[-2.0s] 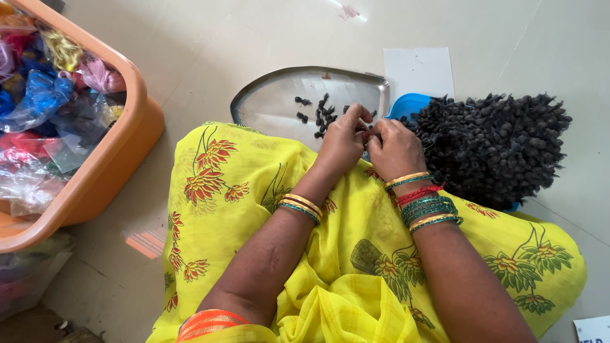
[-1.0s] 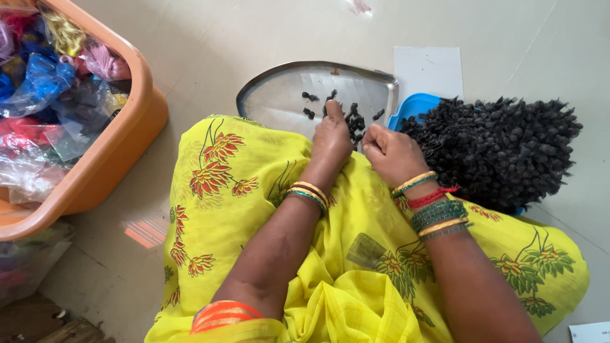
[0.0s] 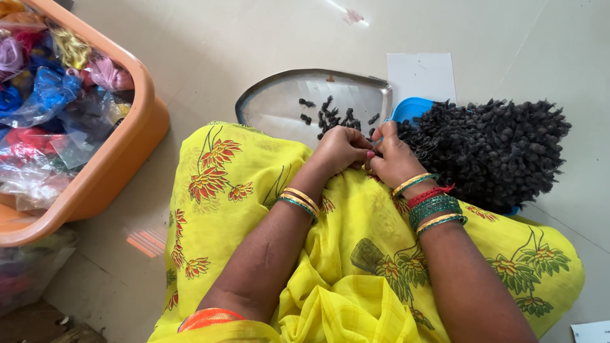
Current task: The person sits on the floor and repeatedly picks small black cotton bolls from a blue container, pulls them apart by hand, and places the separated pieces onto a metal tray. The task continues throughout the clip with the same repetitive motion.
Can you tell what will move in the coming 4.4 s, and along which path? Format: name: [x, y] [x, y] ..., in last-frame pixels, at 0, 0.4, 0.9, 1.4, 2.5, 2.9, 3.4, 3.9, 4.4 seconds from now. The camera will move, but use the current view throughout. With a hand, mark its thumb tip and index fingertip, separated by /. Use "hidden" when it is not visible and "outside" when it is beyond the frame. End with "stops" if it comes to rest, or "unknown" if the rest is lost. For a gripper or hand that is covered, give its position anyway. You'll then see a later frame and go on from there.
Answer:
black knotted cotton strand: [373, 151] [367, 144] [371, 143] [373, 147] [366, 142] [375, 143] [377, 142] [373, 135] [378, 142]
left hand: [371, 154]/[369, 151] [364, 137]/[366, 134] [367, 139]/[368, 139] [372, 145]/[369, 143] [347, 116]/[325, 98] [371, 138]/[377, 134] [374, 139]/[374, 136] [366, 121]/[371, 129] [372, 131]/[375, 129]
right hand: [370, 156]/[379, 136] [371, 144]/[370, 147] [371, 145]/[378, 143] [373, 148]/[376, 149] [366, 148]/[367, 138] [376, 149]/[381, 131] [377, 144]/[382, 131] [378, 140]/[380, 132] [370, 144]/[374, 134]

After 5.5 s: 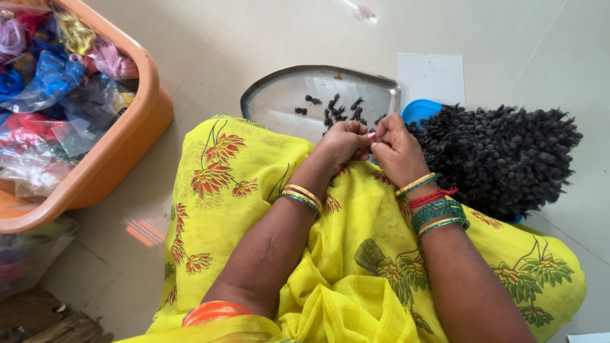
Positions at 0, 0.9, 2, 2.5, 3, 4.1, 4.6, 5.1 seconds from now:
black knotted cotton strand: [374, 139] [386, 136] [389, 148] [390, 142] [382, 152] [376, 149] [372, 144] [382, 147]
left hand: [374, 136]/[372, 137] [378, 136]/[375, 135] [348, 111]/[337, 108] [384, 141]/[384, 136] [381, 147]/[379, 146] [373, 151]/[369, 146] [370, 141]/[367, 145] [330, 111]/[331, 115]
right hand: [376, 143]/[382, 135] [387, 142]/[380, 131] [388, 139]/[399, 136] [389, 144]/[396, 121] [380, 146]/[387, 144] [376, 154]/[379, 155] [373, 151]/[376, 158] [385, 142]/[382, 145]

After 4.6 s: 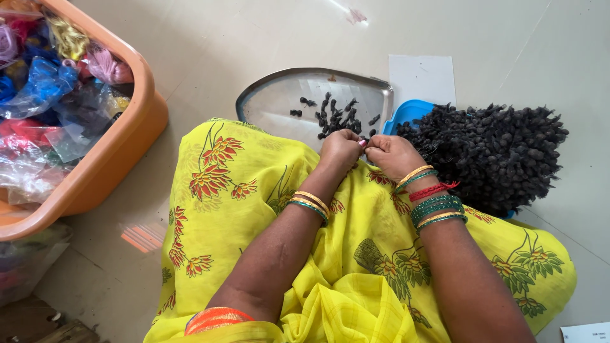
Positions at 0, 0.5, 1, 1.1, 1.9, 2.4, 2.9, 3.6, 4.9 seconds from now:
black knotted cotton strand: [366, 144] [375, 147] [440, 146] [464, 138] [380, 147] [387, 147] [381, 141] [380, 148] [388, 152]
left hand: [364, 141]/[361, 145] [324, 112]/[325, 116] [315, 103]/[316, 107] [323, 102]/[324, 107] [353, 113]/[354, 111] [366, 128]/[369, 125] [369, 138]/[368, 130] [372, 133]/[375, 135] [352, 97]/[388, 79]
right hand: [367, 151]/[370, 157] [378, 142]/[376, 144] [464, 114]/[467, 107] [492, 111]/[488, 115] [375, 138]/[375, 140] [389, 144]/[392, 127] [380, 142]/[388, 132] [380, 138]/[384, 133] [385, 131]/[387, 131]

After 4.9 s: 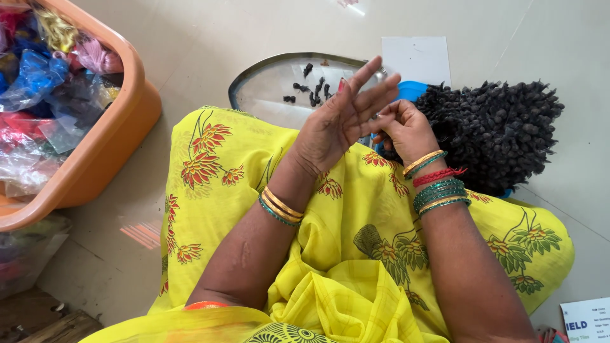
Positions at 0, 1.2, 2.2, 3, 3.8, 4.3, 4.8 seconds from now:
black knotted cotton strand: [383, 138] [373, 130] [376, 140] [373, 136] [371, 133] [371, 125] [387, 141]
left hand: [340, 79]/[379, 61] [371, 133]/[367, 125] [341, 109]/[316, 91] [371, 130]/[368, 127] [364, 123]/[364, 123] [369, 121]/[361, 120] [346, 114]/[331, 96]
right hand: [380, 116]/[382, 117] [373, 124]/[379, 115] [374, 114]/[382, 105] [368, 135]/[378, 103] [378, 128]/[379, 123] [374, 128]/[374, 119] [383, 117]/[392, 107]

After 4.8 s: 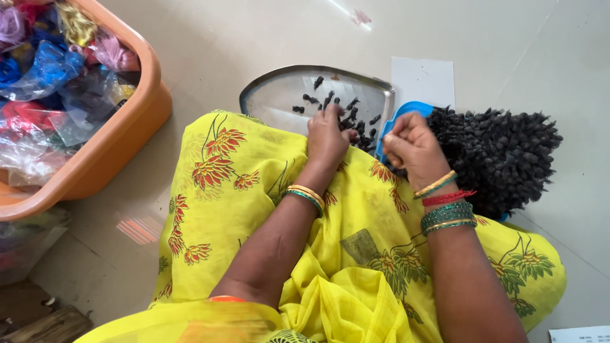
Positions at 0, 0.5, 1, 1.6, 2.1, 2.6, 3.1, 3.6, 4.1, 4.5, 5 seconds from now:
black knotted cotton strand: [393, 160] [379, 152] [378, 149] [386, 160] [385, 153] [379, 156] [379, 148] [370, 146] [374, 148] [382, 145] [377, 153]
left hand: [353, 130]/[340, 112] [377, 150]/[374, 151] [378, 149]/[374, 148] [354, 137]/[347, 133] [377, 140]/[380, 143] [374, 151]/[375, 147] [377, 149]/[376, 145] [369, 139]/[368, 142] [338, 121]/[333, 119] [370, 126]/[372, 136] [374, 153]/[370, 152]
right hand: [391, 137]/[400, 128] [376, 153]/[385, 131] [380, 147]/[384, 134] [379, 148]/[385, 136] [387, 152]/[385, 134] [379, 148]/[389, 127] [377, 148]/[377, 148] [370, 152]/[368, 159] [372, 151]/[372, 160] [381, 146]/[374, 133] [372, 159]/[382, 135]

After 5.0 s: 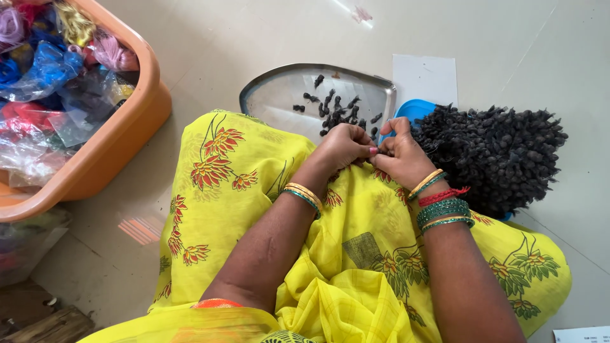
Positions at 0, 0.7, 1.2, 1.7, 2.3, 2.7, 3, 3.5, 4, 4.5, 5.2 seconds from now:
black knotted cotton strand: [378, 151] [380, 142] [369, 142] [380, 139] [382, 145] [381, 144] [378, 138] [386, 158] [385, 144] stops
left hand: [376, 150]/[372, 149] [381, 144]/[376, 144] [370, 134]/[369, 143] [377, 130]/[380, 138] [380, 144]/[379, 142] [379, 148]/[381, 143] [377, 138]/[374, 138] [363, 122]/[348, 98] [378, 140]/[380, 138] [375, 141]/[375, 131] [385, 140]/[379, 134]
right hand: [374, 157]/[384, 132] [378, 147]/[379, 150] [371, 147]/[370, 152] [377, 140]/[382, 133] [384, 131]/[384, 135] [383, 138]/[388, 135] [379, 136]/[383, 131] [382, 137]/[391, 137] [383, 141]/[390, 124] [383, 138]/[385, 130] [380, 140]/[381, 137]

